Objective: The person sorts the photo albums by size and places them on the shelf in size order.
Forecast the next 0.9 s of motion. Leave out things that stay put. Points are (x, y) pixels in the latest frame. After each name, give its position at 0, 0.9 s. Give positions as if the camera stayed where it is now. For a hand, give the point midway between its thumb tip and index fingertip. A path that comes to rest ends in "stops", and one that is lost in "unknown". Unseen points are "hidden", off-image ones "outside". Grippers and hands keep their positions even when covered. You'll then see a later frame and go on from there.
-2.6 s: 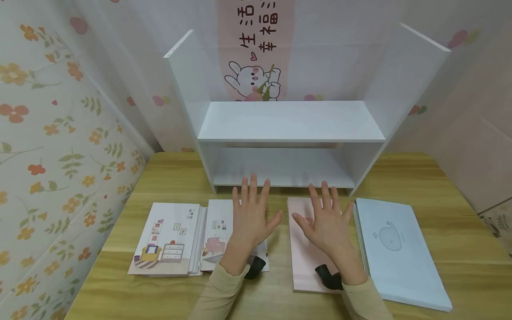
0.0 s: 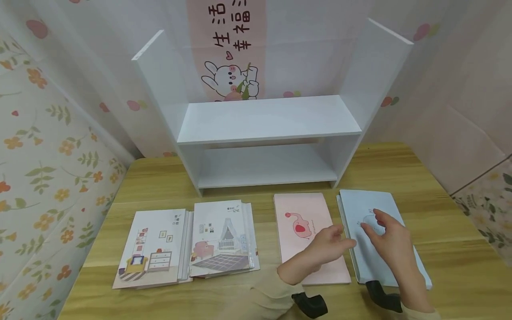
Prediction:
left hand: (354, 236) (372, 243)
right hand: (372, 219) (405, 236)

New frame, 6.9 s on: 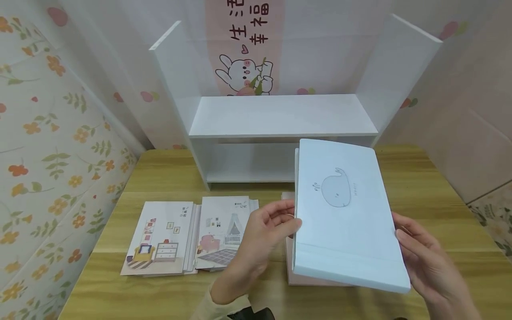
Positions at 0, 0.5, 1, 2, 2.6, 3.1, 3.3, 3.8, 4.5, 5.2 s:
stack of light blue whale albums: (345, 210) (323, 204) (296, 204) (241, 203) (223, 197) (224, 163) (224, 152) (222, 142) (225, 125) (226, 117)
left hand: (303, 216) (280, 214) (255, 217) (200, 219) (181, 214) (182, 178) (186, 164) (183, 150) (188, 151) (191, 146)

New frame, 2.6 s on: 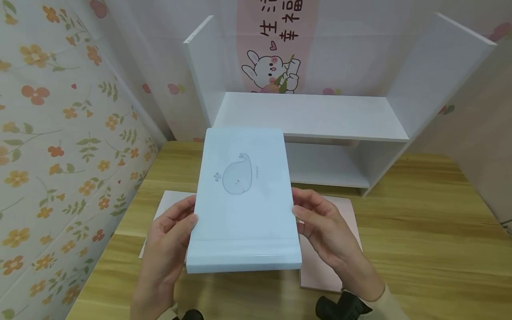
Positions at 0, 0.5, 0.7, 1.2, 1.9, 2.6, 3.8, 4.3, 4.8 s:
stack of light blue whale albums: (244, 193) (247, 159) (248, 148) (246, 138) (249, 121) (251, 114) stops
left hand: (202, 207) (205, 171) (209, 157) (208, 143) (212, 144) (215, 140) (217, 136) (218, 144) (228, 158)
right hand: (294, 202) (295, 170) (293, 160) (288, 155) (281, 152) (285, 147) (286, 143) (289, 149) (291, 162)

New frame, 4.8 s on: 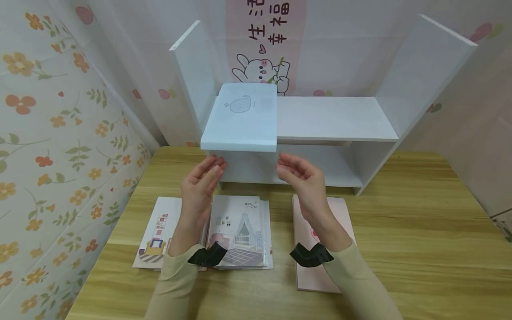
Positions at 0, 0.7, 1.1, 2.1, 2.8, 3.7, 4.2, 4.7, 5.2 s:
left hand: (220, 162) (242, 180) (253, 186) (280, 203) (293, 221) (297, 236) stops
right hand: (282, 164) (288, 183) (296, 190) (321, 207) (330, 215) (348, 230) (357, 237) (359, 240) (362, 242)

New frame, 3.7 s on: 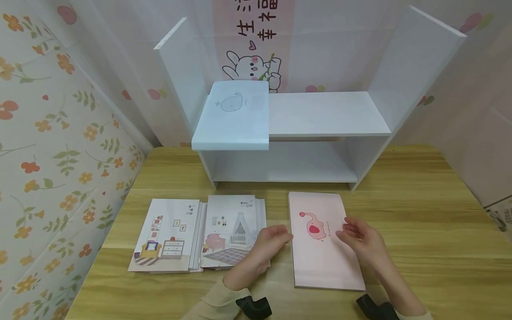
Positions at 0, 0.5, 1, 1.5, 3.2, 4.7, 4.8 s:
stack of pink elephant albums: (322, 237) (322, 237) (323, 238) (324, 239) (334, 229) (348, 198) (347, 194)
left hand: (293, 234) (297, 235) (296, 236) (293, 235) (295, 218) (298, 188) (297, 183)
right hand: (344, 226) (352, 233) (354, 236) (357, 237) unknown

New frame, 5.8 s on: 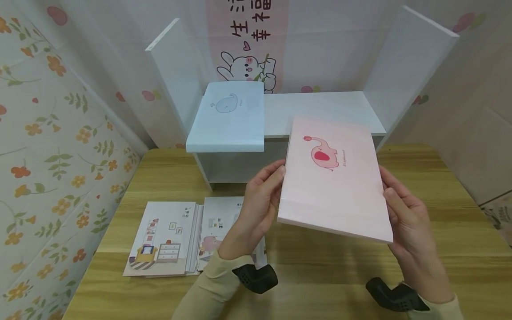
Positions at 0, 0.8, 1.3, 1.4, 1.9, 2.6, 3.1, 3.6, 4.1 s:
stack of pink elephant albums: (334, 173) (330, 150) (329, 135) (329, 131) (328, 122) (327, 120) (328, 116) stops
left hand: (289, 165) (291, 167) (296, 161) (297, 160) (302, 157) (302, 154) (301, 149) (301, 147) (298, 152)
right hand: (386, 180) (377, 184) (377, 169) (377, 166) (384, 154) (383, 152) (381, 148) (380, 148) (376, 155)

